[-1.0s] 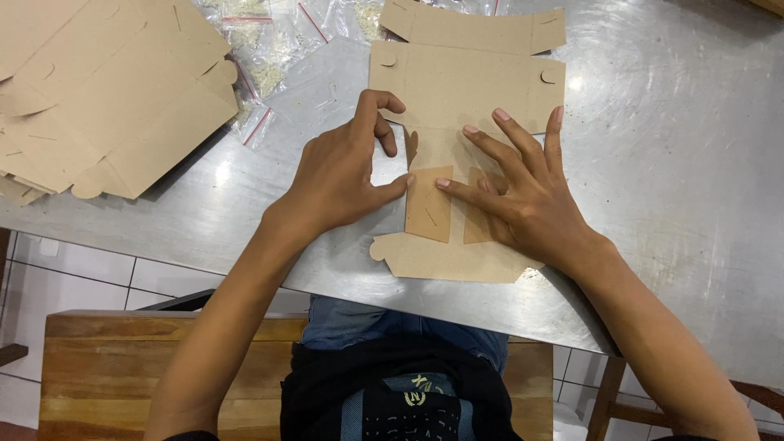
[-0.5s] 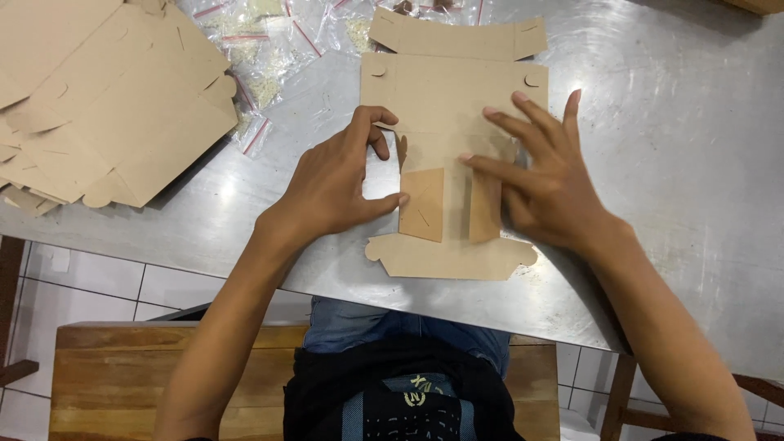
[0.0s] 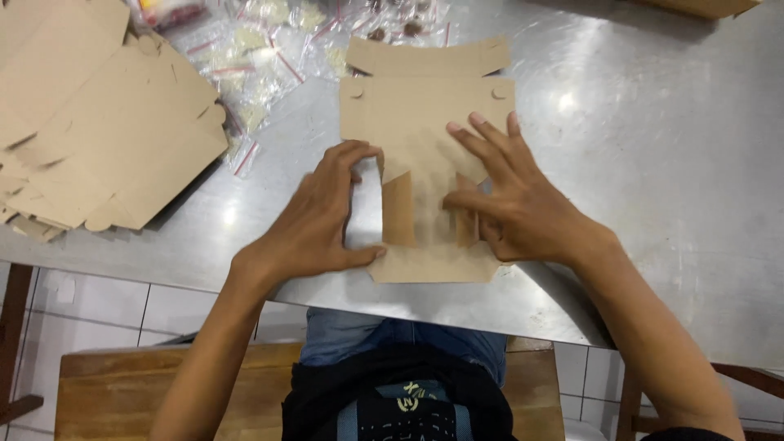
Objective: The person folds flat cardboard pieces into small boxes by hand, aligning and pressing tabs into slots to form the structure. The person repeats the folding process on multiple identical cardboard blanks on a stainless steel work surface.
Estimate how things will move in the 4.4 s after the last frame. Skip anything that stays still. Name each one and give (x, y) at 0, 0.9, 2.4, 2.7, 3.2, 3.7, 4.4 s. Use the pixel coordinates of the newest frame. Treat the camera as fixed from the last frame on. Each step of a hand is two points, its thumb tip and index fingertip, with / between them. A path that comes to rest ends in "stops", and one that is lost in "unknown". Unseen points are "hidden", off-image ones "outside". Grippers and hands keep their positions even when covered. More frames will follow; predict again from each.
flat brown cardboard box blank: (430, 162) (488, 211) (412, 218) (411, 217) (411, 213) (409, 211) (408, 205)
left hand: (383, 253)/(377, 155) (361, 278)/(333, 265) (376, 170)/(362, 136) (447, 215)/(445, 162) (461, 239)/(457, 168) (459, 242)/(443, 178) (465, 238)/(459, 187)
right hand: (481, 208)/(447, 204) (589, 187)/(604, 164) (489, 169)/(480, 156) (495, 162)/(496, 161) (467, 180)/(462, 151) (456, 179)/(474, 104) (462, 134)/(482, 95)

